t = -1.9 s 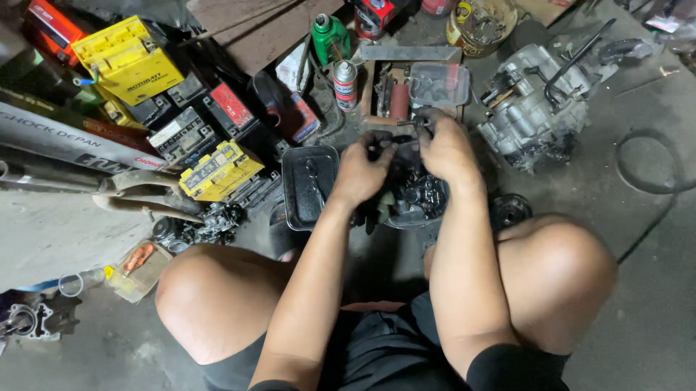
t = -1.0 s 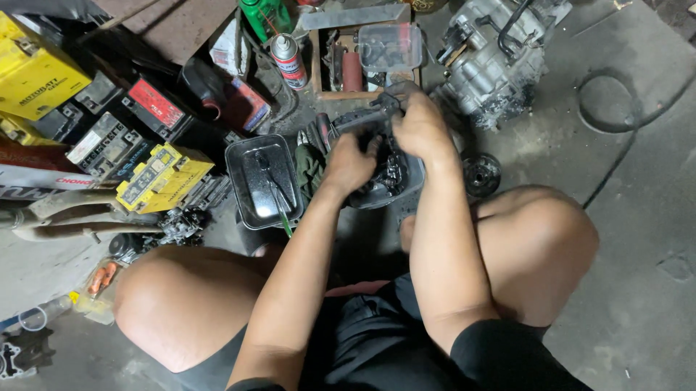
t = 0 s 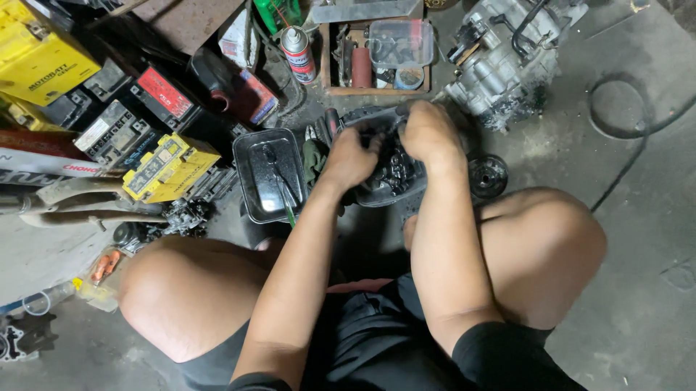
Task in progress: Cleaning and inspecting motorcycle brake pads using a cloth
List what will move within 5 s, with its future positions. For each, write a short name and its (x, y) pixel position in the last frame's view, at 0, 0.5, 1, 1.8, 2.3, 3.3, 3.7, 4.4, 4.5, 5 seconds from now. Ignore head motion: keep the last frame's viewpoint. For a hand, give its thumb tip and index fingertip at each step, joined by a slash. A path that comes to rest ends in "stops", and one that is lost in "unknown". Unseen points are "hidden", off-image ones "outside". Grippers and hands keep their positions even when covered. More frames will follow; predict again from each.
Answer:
green-handled brush: (283, 192) (283, 192) (278, 228) (274, 178) (277, 176) (281, 172) (281, 167) (284, 165) stops
left hand: (381, 137)/(379, 125) (277, 147)/(270, 149) (255, 177)/(257, 171) (283, 179)/(287, 175) (282, 189)/(288, 190) (280, 167)/(286, 153) (278, 163)/(280, 149) (287, 159)/(290, 152) (287, 159)/(289, 152) (272, 163)/(272, 153)
right hand: (402, 128)/(406, 120) (297, 165)/(302, 161) (278, 192)/(284, 192) (297, 174)/(309, 165) (298, 173)/(306, 167) (299, 172)/(303, 168) (297, 169)/(302, 163) (302, 166)/(303, 162) (304, 164)/(305, 161) (306, 163)/(305, 160)

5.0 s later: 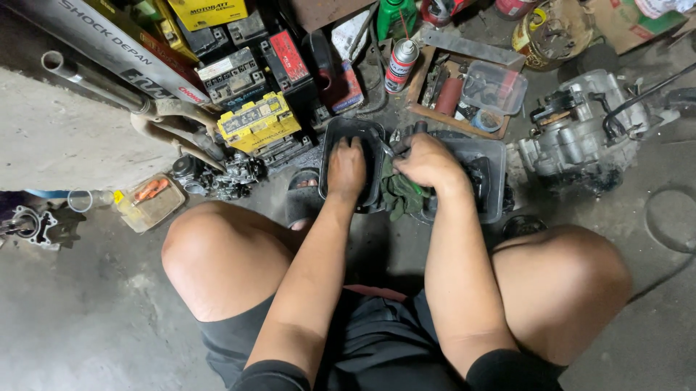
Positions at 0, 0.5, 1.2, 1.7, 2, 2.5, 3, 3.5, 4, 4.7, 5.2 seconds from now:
green cloth rag: (400, 193) (400, 193) (400, 193) (400, 193) (400, 193) (400, 193) (407, 184) (418, 169) (443, 131) (452, 125) (459, 132)
green-handled brush: (388, 152) (389, 152) (389, 153) (374, 185) (379, 202) stops
small dark metal pin: hidden hidden hidden (370, 133) (379, 130) (392, 121) (399, 120) (396, 115) (407, 115) (418, 117) (418, 118)
left hand: (355, 149)/(356, 140) (356, 152)/(355, 148) (357, 143)/(354, 145) (374, 131)/(377, 127) (378, 128)/(378, 125) (400, 118)/(394, 109) (407, 117)/(403, 114) (400, 112)/(403, 109) (409, 121)/(405, 108) (416, 125)/(414, 118) (421, 124)/(426, 102)
right hand: (397, 159)/(393, 156) (393, 161)/(392, 159) (393, 161)/(394, 159) (368, 179)/(375, 175) (382, 154)/(384, 149) (403, 150)/(412, 150) (398, 159)/(411, 152) (421, 146)/(426, 145) (432, 123)/(440, 117) (430, 123)/(430, 99) (435, 115)/(424, 103)

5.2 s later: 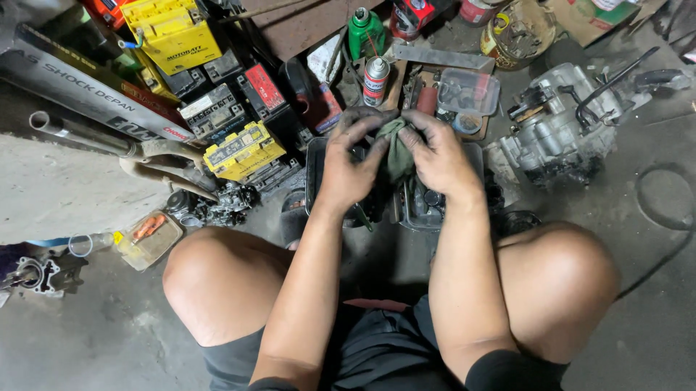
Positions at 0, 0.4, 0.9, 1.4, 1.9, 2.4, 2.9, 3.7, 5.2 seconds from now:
green cloth rag: (396, 149) (396, 150) (390, 131) (397, 128) (392, 135) (400, 141) (401, 137) (412, 122) (429, 129)
small dark metal pin: (386, 133) (389, 129) (392, 126) (401, 125) (396, 124) (393, 122) (379, 121) (392, 121) (431, 119)
left hand: (389, 138)/(389, 118) (387, 132)/(384, 118) (389, 131)/(381, 120) (399, 130)/(394, 119) (384, 127)/(385, 116) (396, 128)/(389, 118) (377, 123)/(372, 117) (390, 123)/(389, 121) (417, 146)/(408, 128)
right hand: (402, 128)/(391, 118) (399, 137)/(397, 116) (394, 143)/(391, 118) (401, 139)/(405, 125) (406, 132)/(404, 121) (401, 133)/(397, 122) (403, 152)/(414, 140) (394, 133)/(395, 116) (432, 120)/(425, 116)

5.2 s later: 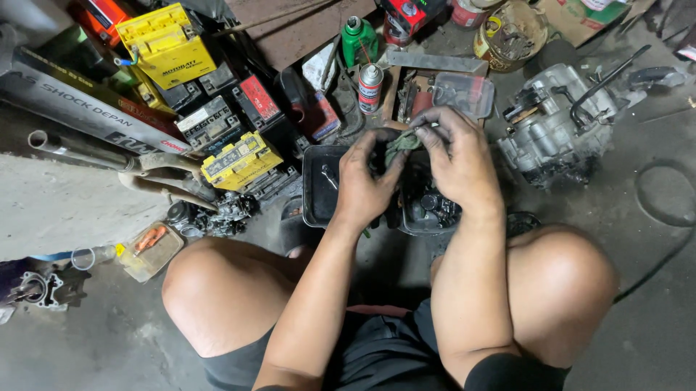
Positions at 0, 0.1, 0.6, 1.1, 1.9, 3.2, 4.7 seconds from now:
green cloth rag: (401, 146) (401, 146) (401, 151) (398, 154) (404, 156) (407, 176) (418, 165)
small dark metal pin: (419, 128) (414, 129) (413, 143) (414, 143) (415, 146) (389, 135) (403, 147)
left hand: (406, 155)/(396, 137) (405, 153)/(396, 138) (414, 150)/(409, 138) (413, 153)/(404, 141) (412, 157)/(403, 147) (382, 134)/(381, 132) (406, 153)/(407, 148)
right hand: (420, 128)/(412, 125) (418, 126)/(412, 123) (413, 134)/(411, 134) (413, 136)/(430, 138) (417, 134)/(414, 136) (399, 153)/(403, 142) (419, 134)/(420, 121)

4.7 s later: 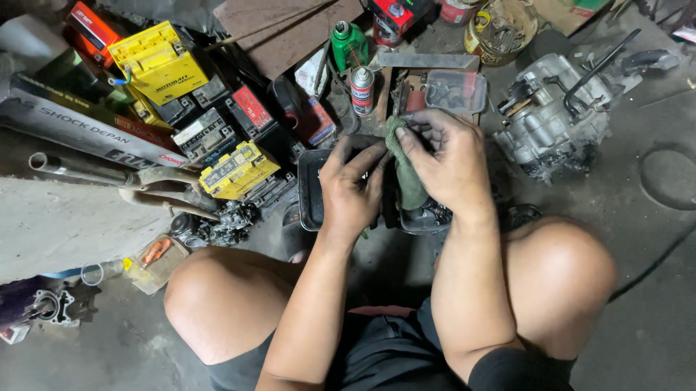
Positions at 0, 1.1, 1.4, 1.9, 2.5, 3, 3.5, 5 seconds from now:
green cloth rag: (405, 163) (397, 158) (397, 164) (394, 166) (396, 154) (391, 156) (372, 150) (388, 146)
small dark metal pin: (387, 147) (377, 142) (378, 152) (372, 152) (372, 138) (371, 136) (358, 136) (364, 147)
left hand: (390, 152)/(391, 147) (373, 142)/(379, 138) (378, 149)/(385, 145) (376, 152)/(381, 145) (370, 142)/(374, 137) (377, 144)/(370, 122) (360, 139)/(353, 132) (371, 145)/(364, 140)
right hand: (403, 133)/(403, 119) (400, 133)/(397, 116) (394, 138)/(392, 122) (383, 145)/(384, 123) (401, 123)/(401, 115) (398, 125)/(388, 112) (369, 146)/(369, 122) (377, 153)/(373, 132)

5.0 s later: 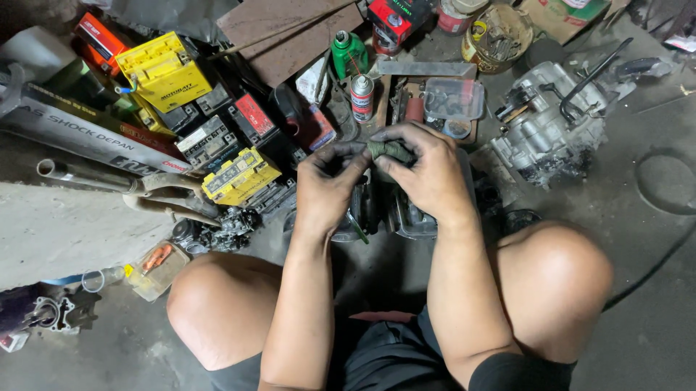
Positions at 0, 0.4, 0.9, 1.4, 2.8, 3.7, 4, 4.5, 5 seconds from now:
green cloth rag: (389, 152) (384, 160) (385, 159) (386, 157) (384, 161) (375, 210) (378, 211) (387, 215) (387, 215)
small dark metal pin: (367, 153) (362, 151) (364, 156) (360, 141) (362, 147) (336, 141) (334, 139) (357, 146) (366, 155)
left hand: (373, 151)/(366, 147) (364, 151)/(361, 148) (371, 157)/(367, 154) (360, 143)/(361, 139) (360, 146)/(358, 143) (327, 135)/(326, 126) (327, 136)/(326, 127) (352, 141)/(353, 132) (342, 138)/(339, 145)
right hand: (379, 159)/(375, 138) (385, 155)/(372, 142) (376, 157)/(371, 147) (379, 152)/(377, 134) (372, 162)/(372, 142) (379, 187)/(378, 171) (377, 180)/(378, 172) (365, 155)/(355, 146) (360, 162)/(362, 151)

